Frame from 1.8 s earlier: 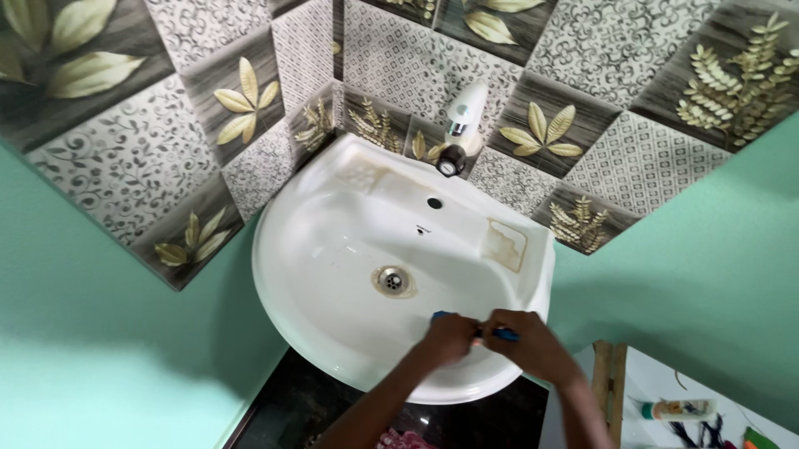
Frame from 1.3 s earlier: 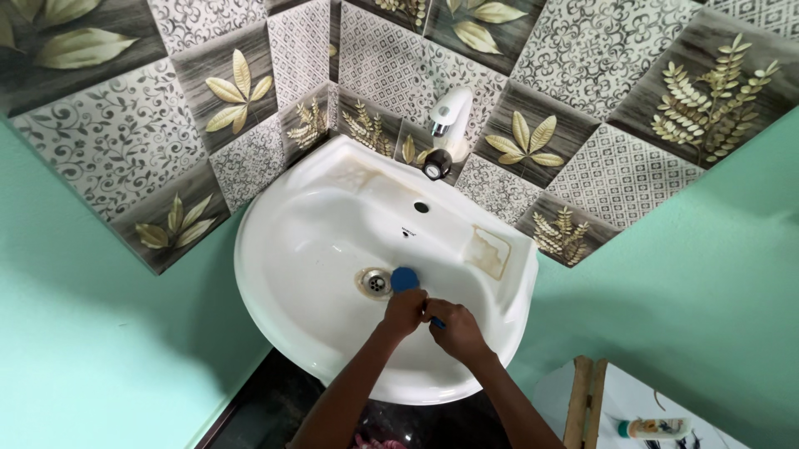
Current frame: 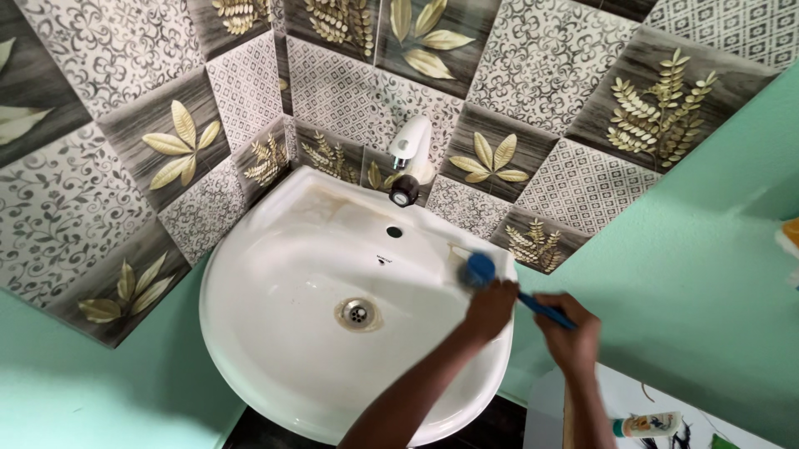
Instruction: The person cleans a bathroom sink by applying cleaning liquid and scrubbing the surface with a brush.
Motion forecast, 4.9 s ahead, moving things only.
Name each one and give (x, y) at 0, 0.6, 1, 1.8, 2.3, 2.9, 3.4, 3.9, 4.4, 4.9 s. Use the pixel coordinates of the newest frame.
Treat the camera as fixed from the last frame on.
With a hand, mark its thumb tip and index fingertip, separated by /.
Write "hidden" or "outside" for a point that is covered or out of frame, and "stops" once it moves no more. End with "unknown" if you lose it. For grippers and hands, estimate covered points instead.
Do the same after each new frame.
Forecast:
blue long-handled scrub brush: (518, 296) (490, 275) (502, 296) (511, 282) (378, 242) (442, 269) (341, 213) (377, 209) (352, 209) (348, 209)
left hand: (510, 295)/(511, 290) (487, 279)/(488, 274) (492, 301)/(495, 294) (504, 286)/(504, 283) (374, 246)/(374, 242) (435, 272)/(438, 267) (339, 215)/(339, 211) (379, 217)/(382, 210) (352, 214)/(353, 214) (347, 214)/(349, 209)
right hand: (537, 313)/(538, 297) (492, 290)/(502, 279) (514, 301)/(518, 295) (519, 285)/(523, 279) (391, 252)/(392, 243) (451, 278)/(453, 269) (350, 211)/(352, 208) (369, 207)/(375, 204) (355, 205)/(357, 202) (350, 209)/(352, 205)

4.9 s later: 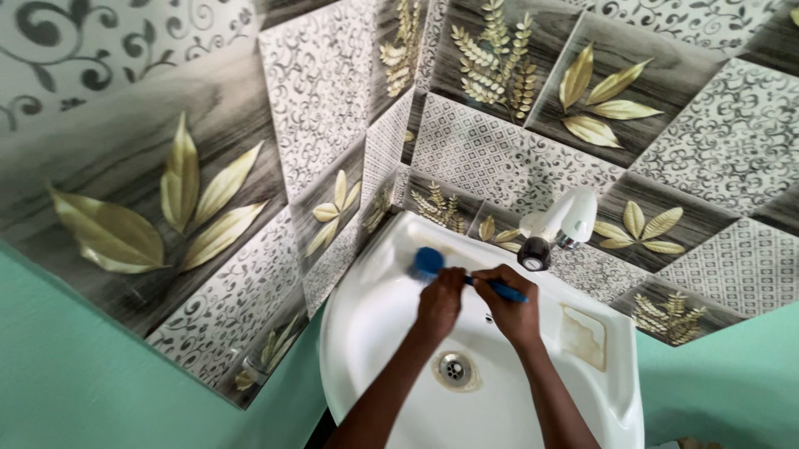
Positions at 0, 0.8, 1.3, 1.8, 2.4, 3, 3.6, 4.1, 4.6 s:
blue long-handled scrub brush: (467, 278) (449, 267) (470, 280) (478, 284) (635, 357) (473, 292) (654, 393) (450, 274) (402, 335)
left hand: (458, 279)/(461, 273) (444, 272)/(446, 266) (459, 281)/(460, 276) (464, 283)/(468, 269) (613, 356)/(622, 345) (463, 294)/(465, 285) (624, 389)/(626, 383) (442, 275)/(447, 264) (390, 332)/(391, 321)
right hand: (478, 283)/(480, 278) (458, 269)/(460, 268) (483, 284)/(481, 278) (490, 290)/(492, 286) (657, 365)/(659, 359) (488, 303)/(491, 299) (675, 403)/(675, 395) (465, 282)/(467, 278) (420, 346)/(421, 344)

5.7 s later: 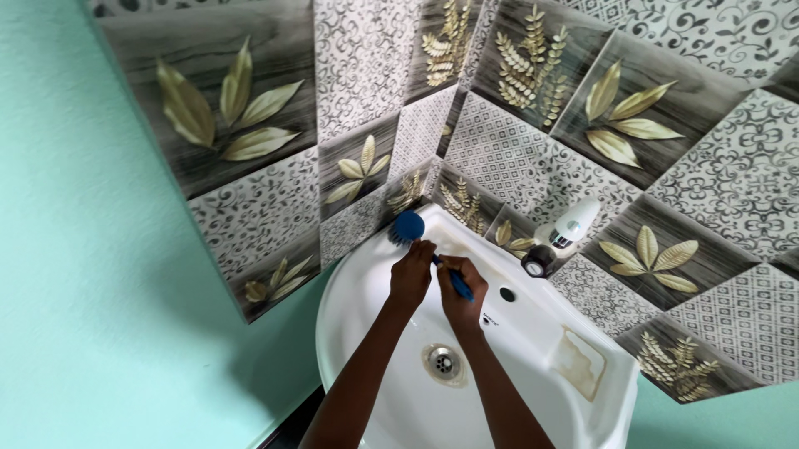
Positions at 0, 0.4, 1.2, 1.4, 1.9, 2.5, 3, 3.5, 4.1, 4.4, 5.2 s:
blue long-handled scrub brush: (433, 257) (445, 271) (429, 286) (449, 258) (433, 280) (527, 316) (452, 263) (504, 322) (446, 287) (541, 342) (554, 328)
left hand: (425, 259)/(431, 246) (440, 272)/(446, 263) (422, 287)/(426, 277) (448, 263)/(453, 250) (428, 279)/(433, 266) (520, 313)/(526, 308) (444, 267)/(449, 262) (493, 317)/(500, 309) (437, 289)/(443, 278) (525, 338)/(534, 328) (544, 326)/(548, 316)
right hand: (441, 266)/(444, 262) (451, 279)/(454, 278) (444, 294)/(444, 294) (455, 265)/(456, 265) (437, 286)/(439, 280) (522, 316)/(532, 315) (457, 266)/(462, 265) (511, 332)/(516, 325) (452, 300)/(454, 297) (547, 351)/(552, 343) (564, 337)/(568, 332)

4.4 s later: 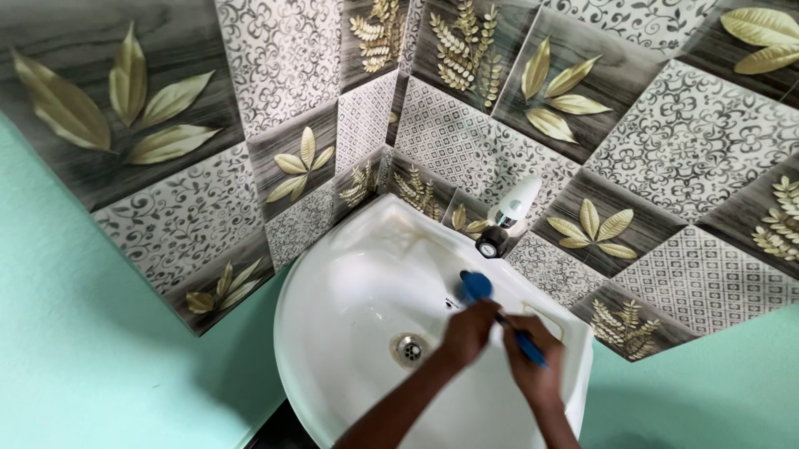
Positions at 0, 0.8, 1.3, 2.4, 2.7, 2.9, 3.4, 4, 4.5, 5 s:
blue long-handled scrub brush: (501, 319) (514, 305) (546, 348) (598, 377) (587, 376) (592, 365) (588, 353) (604, 386) (598, 387) (577, 382)
left hand: (488, 317)/(496, 307) (507, 304)/(511, 294) (529, 345)/(536, 336) (578, 376)/(578, 371) (566, 372)/(568, 369) (577, 363)/(578, 362) (572, 351)/(574, 347) (597, 393)/(598, 384) (586, 389)/(591, 382) (564, 366)/(565, 378)
right hand: (505, 327)/(508, 319) (521, 313)/(525, 308) (557, 357)/(564, 352) (613, 378)/(616, 377) (610, 388)/(614, 388) (608, 376)/(614, 375) (608, 363)/(614, 364) (618, 394)/(623, 395) (612, 393)/(619, 393) (600, 397)/(604, 398)

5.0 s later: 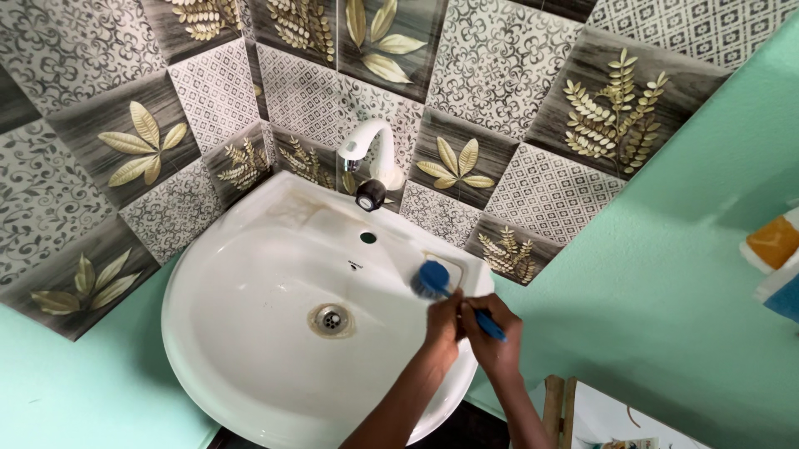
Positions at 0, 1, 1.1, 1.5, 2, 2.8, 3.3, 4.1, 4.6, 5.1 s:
blue long-handled scrub brush: (459, 301) (459, 295) (458, 280) (469, 295) (470, 289) (435, 293) (370, 261) (387, 359) (337, 344) (318, 317)
left hand: (458, 293)/(461, 303) (453, 300)/(445, 282) (456, 289)/(461, 276) (468, 305)/(471, 298) (470, 297)/(473, 290) (432, 298)/(436, 285) (369, 265)/(373, 256) (389, 368)/(387, 366) (345, 354)/(345, 348) (333, 323)/(333, 320)
right hand: (465, 305)/(469, 305) (458, 296)/(465, 296) (458, 279)/(465, 281) (473, 299)/(478, 298) (473, 289)/(479, 290) (440, 295)/(444, 290) (376, 269)/(378, 263) (394, 364)/(397, 356) (346, 345)/(350, 344) (343, 310)/(346, 315)

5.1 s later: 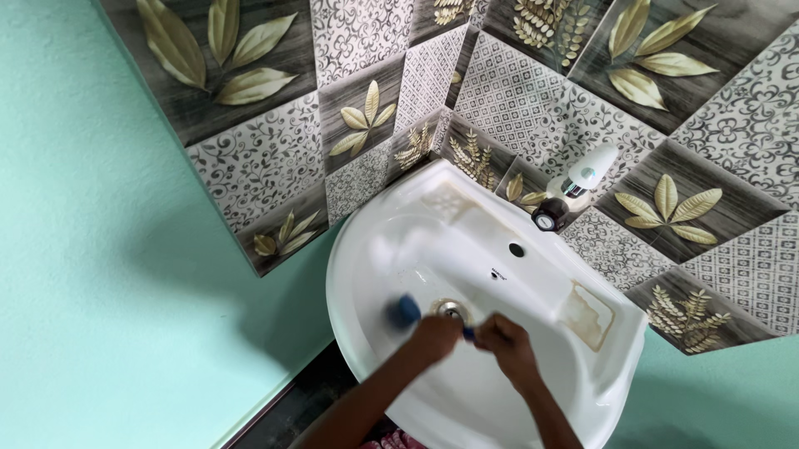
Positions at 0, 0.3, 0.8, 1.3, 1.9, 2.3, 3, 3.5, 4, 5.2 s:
blue long-handled scrub brush: (446, 326) (417, 303) (416, 297) (437, 327) (454, 356) (468, 320) (452, 333) (543, 386) (490, 374) (454, 352)
left hand: (455, 334)/(454, 331) (428, 319)/(429, 315) (421, 309)/(420, 310) (434, 330)/(433, 330) (448, 370)/(444, 362) (476, 337)/(472, 327) (459, 340)/(453, 335) (546, 400)/(539, 395) (485, 382)/(491, 380) (448, 356)/(447, 354)
right hand: (482, 331)/(483, 337) (460, 325)/(457, 327) (452, 323)/(448, 325) (460, 339)/(461, 343) (472, 382)/(472, 366) (499, 363)/(491, 350) (473, 364)/(469, 346) (567, 416)/(556, 392) (500, 401)/(492, 372) (467, 382)/(470, 366)

